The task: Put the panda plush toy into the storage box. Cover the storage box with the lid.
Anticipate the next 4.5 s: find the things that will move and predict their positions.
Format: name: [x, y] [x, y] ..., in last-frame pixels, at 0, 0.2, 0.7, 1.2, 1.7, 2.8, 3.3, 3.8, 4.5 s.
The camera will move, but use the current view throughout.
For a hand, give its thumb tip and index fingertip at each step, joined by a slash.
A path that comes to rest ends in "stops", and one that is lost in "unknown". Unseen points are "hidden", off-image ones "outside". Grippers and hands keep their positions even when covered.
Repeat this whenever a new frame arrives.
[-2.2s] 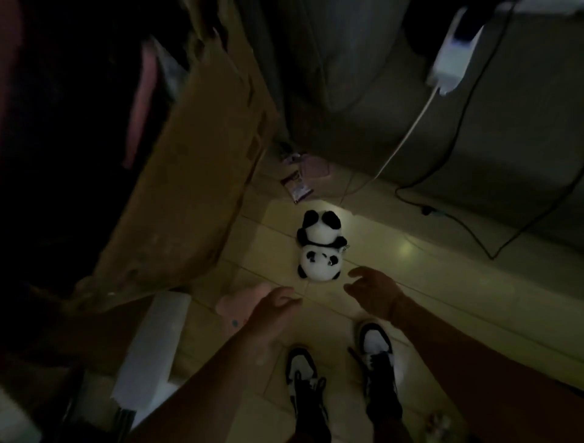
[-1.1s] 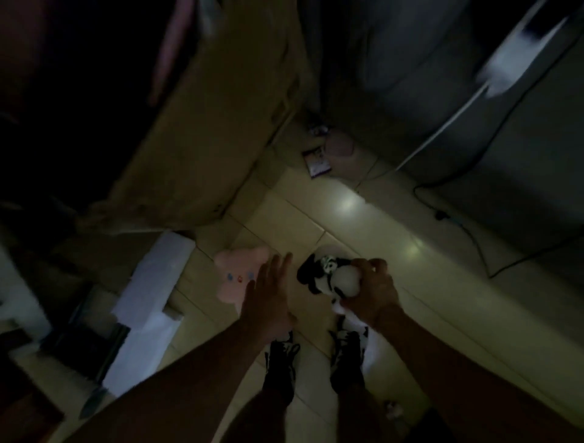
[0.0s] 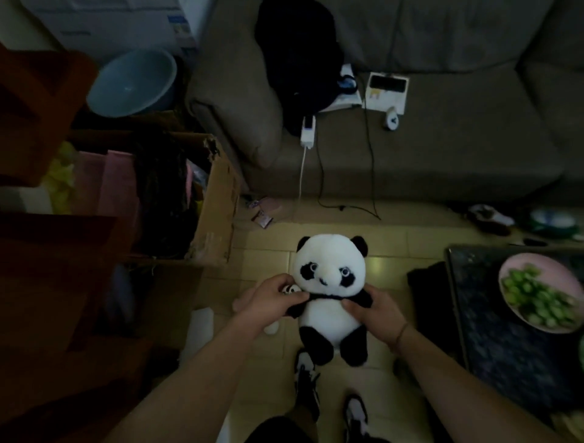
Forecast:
panda plush toy: [331, 294] [348, 347] outside outside outside outside outside outside outside
left hand: [314, 292]/[306, 288] [322, 344]/[315, 342] outside outside outside outside outside outside outside
right hand: [342, 301]/[341, 288] [363, 341]/[358, 336] outside outside outside outside outside outside outside

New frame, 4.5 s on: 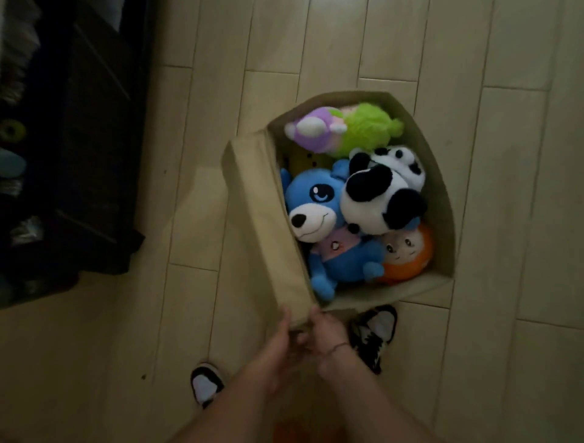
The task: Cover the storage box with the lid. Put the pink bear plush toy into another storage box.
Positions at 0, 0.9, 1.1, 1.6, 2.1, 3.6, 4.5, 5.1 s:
fabric storage box with blue lid: [338, 206] [299, 239] [299, 245] [300, 238] [297, 227] hidden hidden hidden
left hand: [291, 301]/[320, 336] [257, 353]/[270, 311] [256, 332]/[252, 305] [287, 321]/[309, 330] [302, 320]/[297, 331] outside outside outside
right hand: [313, 306]/[303, 316] [338, 189]/[335, 190] [354, 228]/[365, 226] [364, 235]/[363, 240] [373, 220]/[382, 228] outside outside outside

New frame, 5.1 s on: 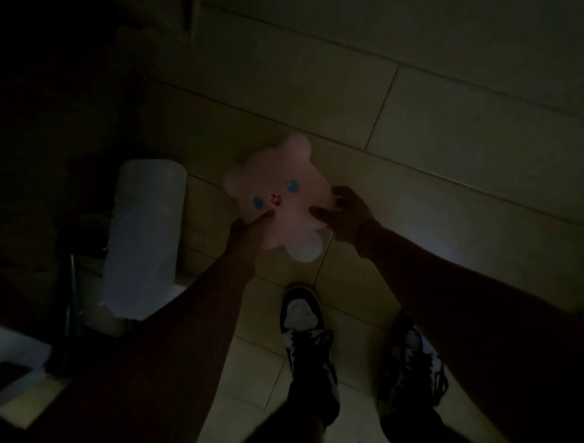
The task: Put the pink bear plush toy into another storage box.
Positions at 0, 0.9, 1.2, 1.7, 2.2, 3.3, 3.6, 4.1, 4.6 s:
pink bear plush toy: [281, 196] hidden hidden hidden hidden outside outside hidden outside

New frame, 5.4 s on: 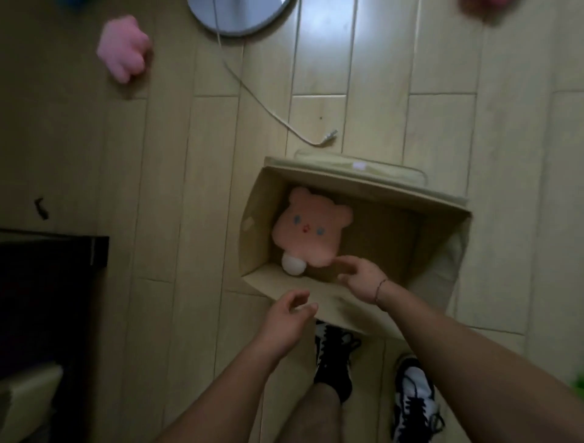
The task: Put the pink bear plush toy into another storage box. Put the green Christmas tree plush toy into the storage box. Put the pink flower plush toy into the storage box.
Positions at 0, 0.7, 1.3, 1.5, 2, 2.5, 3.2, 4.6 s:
green Christmas tree plush toy: outside outside outside outside outside [403, 282] [389, 261] [389, 261]
left hand: [315, 303]/[311, 291] outside outside outside outside [381, 310]/[367, 278] [444, 364]/[408, 331] outside
right hand: [339, 276]/[333, 259] outside outside outside outside [418, 307]/[456, 272] [560, 429]/[535, 391] outside

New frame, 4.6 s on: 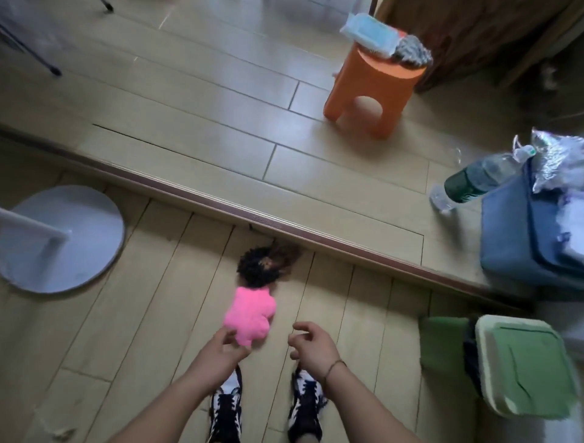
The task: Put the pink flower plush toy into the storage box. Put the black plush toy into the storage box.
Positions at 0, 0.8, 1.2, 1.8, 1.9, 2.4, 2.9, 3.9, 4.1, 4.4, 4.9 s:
bright pink paw-shaped plush toy: [250, 314] [259, 322] [233, 376] outside outside outside stops
doll with curly black hair: [266, 264] [266, 264] [266, 264] [266, 264] [266, 264] [266, 264] [266, 264] [262, 264] [276, 287] [251, 340] outside
left hand: [250, 345]/[243, 327] [249, 315]/[244, 320] [173, 356]/[207, 363] outside outside outside outside [268, 290]/[260, 292] [268, 316]/[253, 316] [254, 349]/[235, 347] outside
right hand: [292, 340]/[290, 329] [248, 320]/[263, 312] [209, 358]/[201, 363] outside outside outside outside [260, 284]/[246, 256] [270, 299]/[264, 276] [240, 353]/[246, 359] outside

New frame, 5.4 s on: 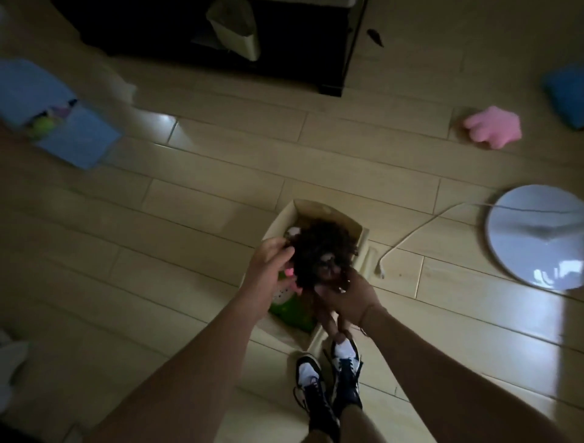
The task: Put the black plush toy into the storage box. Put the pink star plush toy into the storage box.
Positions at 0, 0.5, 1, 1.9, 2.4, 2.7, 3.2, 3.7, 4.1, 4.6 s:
doll with curly black hair: [324, 265] [293, 235] [293, 235] hidden hidden hidden hidden hidden hidden hidden
light pink paw-shaped plush toy: [493, 126] [493, 126] [493, 126] [493, 126] [493, 126] [493, 126] [486, 115] outside outside [331, 138]
left hand: [295, 253]/[294, 249] [247, 221]/[249, 228] [163, 76]/[176, 85] outside outside [567, 29]/[567, 28] [508, 97]/[488, 105] outside outside [382, 78]/[394, 131]
right hand: [316, 292]/[331, 271] [320, 244]/[331, 246] [217, 137]/[232, 144] outside outside [565, 65]/[556, 81] [503, 105]/[491, 127] outside outside [305, 145]/[274, 186]

